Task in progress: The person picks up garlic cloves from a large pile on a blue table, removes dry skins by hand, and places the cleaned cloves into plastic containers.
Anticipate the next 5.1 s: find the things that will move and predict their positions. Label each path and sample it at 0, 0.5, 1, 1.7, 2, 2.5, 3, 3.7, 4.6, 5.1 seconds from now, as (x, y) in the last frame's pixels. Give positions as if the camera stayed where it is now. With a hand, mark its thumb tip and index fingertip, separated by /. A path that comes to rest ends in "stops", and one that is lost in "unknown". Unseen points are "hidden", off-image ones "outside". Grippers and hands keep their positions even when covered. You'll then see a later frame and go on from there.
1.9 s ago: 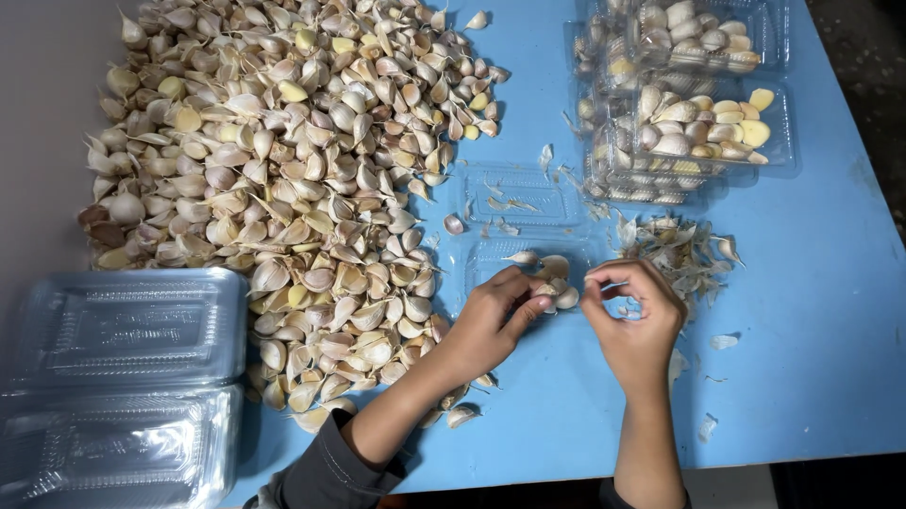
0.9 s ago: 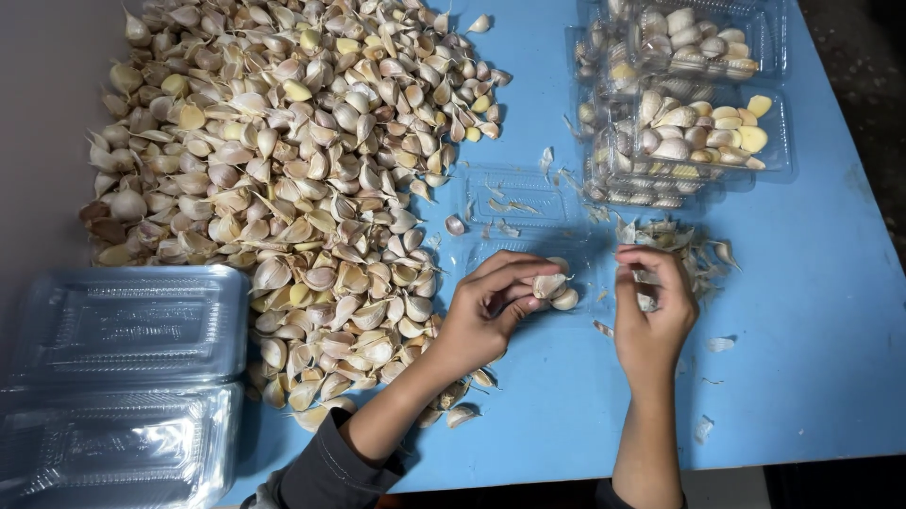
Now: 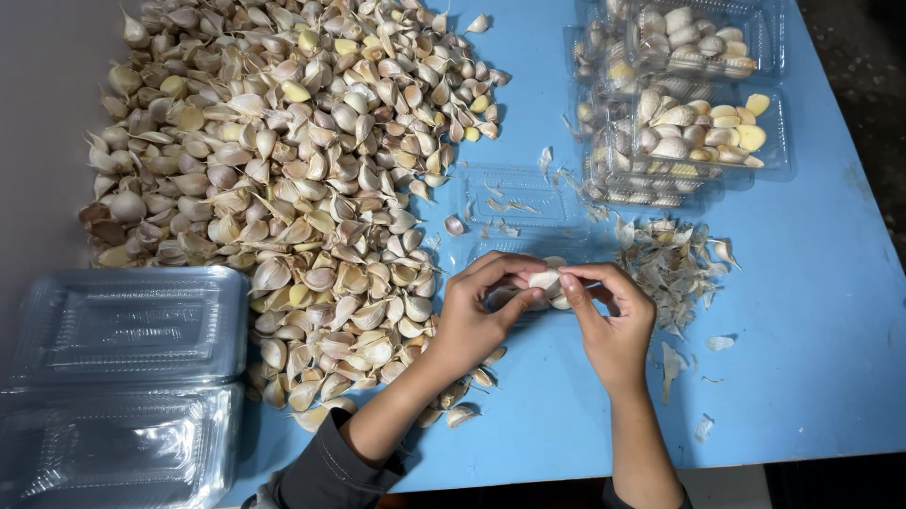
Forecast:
pinkish-white garlic clove: (545, 280) (538, 274) (522, 265) (518, 269) (516, 270) (524, 272) (524, 272) (524, 272) hidden hidden
plump white garlic clove with thin stem: hidden hidden hidden hidden hidden hidden hidden (473, 238) (538, 288) (587, 272)
left hand: (543, 290)/(540, 263) (529, 281)/(528, 262) (484, 292)/(490, 270) (506, 291)/(514, 275) (499, 284)/(508, 263) (397, 231)/(406, 212) (406, 228)/(411, 224) (462, 232)/(460, 231) (521, 269)/(525, 264) (541, 267)/(548, 262)
right hand: (568, 274)/(562, 271) (540, 283)/(548, 265) (525, 270)/(528, 261) (531, 275)/(526, 272) (530, 272)/(530, 269) (536, 275)/(536, 270) (536, 276)/(534, 271) (554, 275)/(556, 254) (523, 291)/(545, 265) (573, 281)/(595, 253)

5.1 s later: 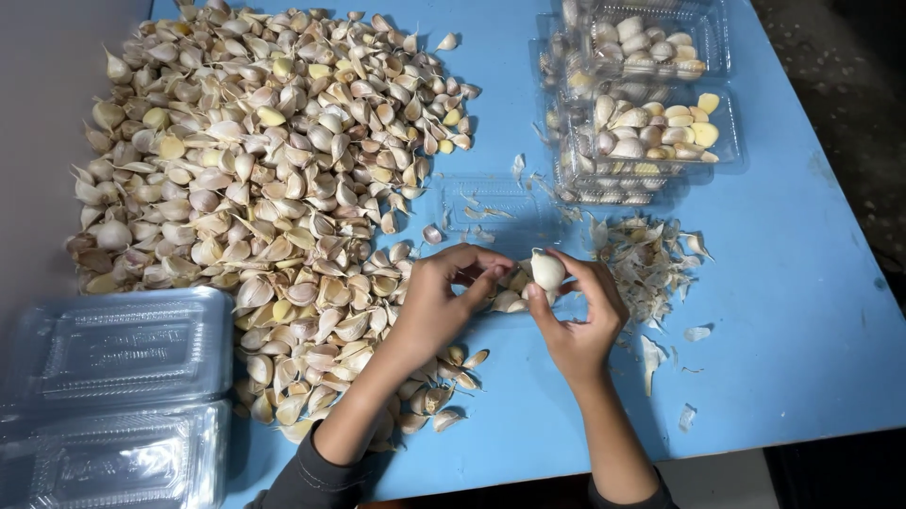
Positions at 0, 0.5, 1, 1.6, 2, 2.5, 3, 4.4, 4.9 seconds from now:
plump white garlic clove with thin stem: (546, 270) (576, 266) (567, 261) (555, 265) (550, 268) (547, 272) (554, 267) stops
left hand: (503, 268)/(510, 263) (565, 278)/(567, 250) (566, 275)/(559, 250) (553, 278)/(551, 237) (557, 280)/(551, 245) (557, 286)/(546, 254) (558, 280)/(547, 250) (555, 280)/(551, 258) (560, 280)/(557, 258)
right hand: (534, 280)/(553, 252) (576, 277)/(562, 264) (570, 262)/(578, 261) (562, 267)/(567, 264) (561, 264)/(560, 263) (566, 267)/(567, 277) (626, 260)/(622, 277) (571, 280)/(575, 279) (595, 265)/(581, 285)

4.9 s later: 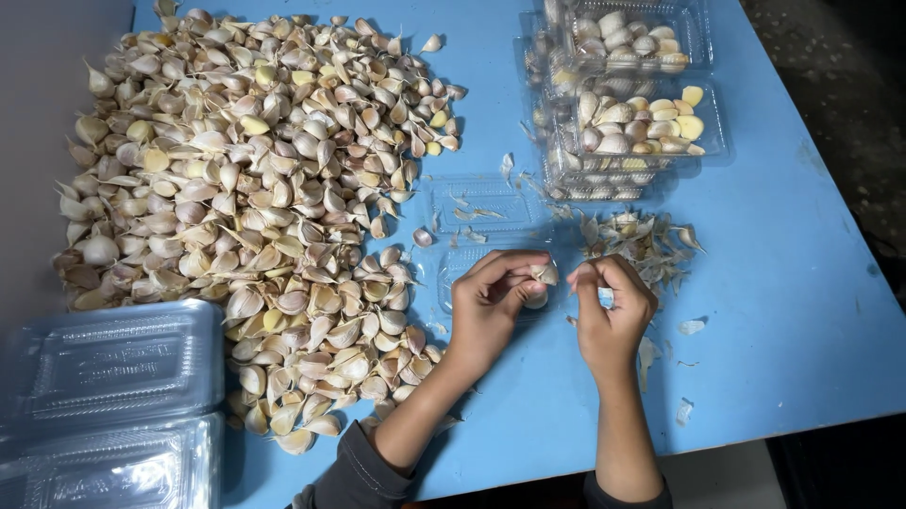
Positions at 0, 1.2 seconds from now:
left hand: (548, 280)/(544, 257) (538, 276)/(526, 253)
right hand: (582, 263)/(569, 284) (549, 271)/(549, 268)

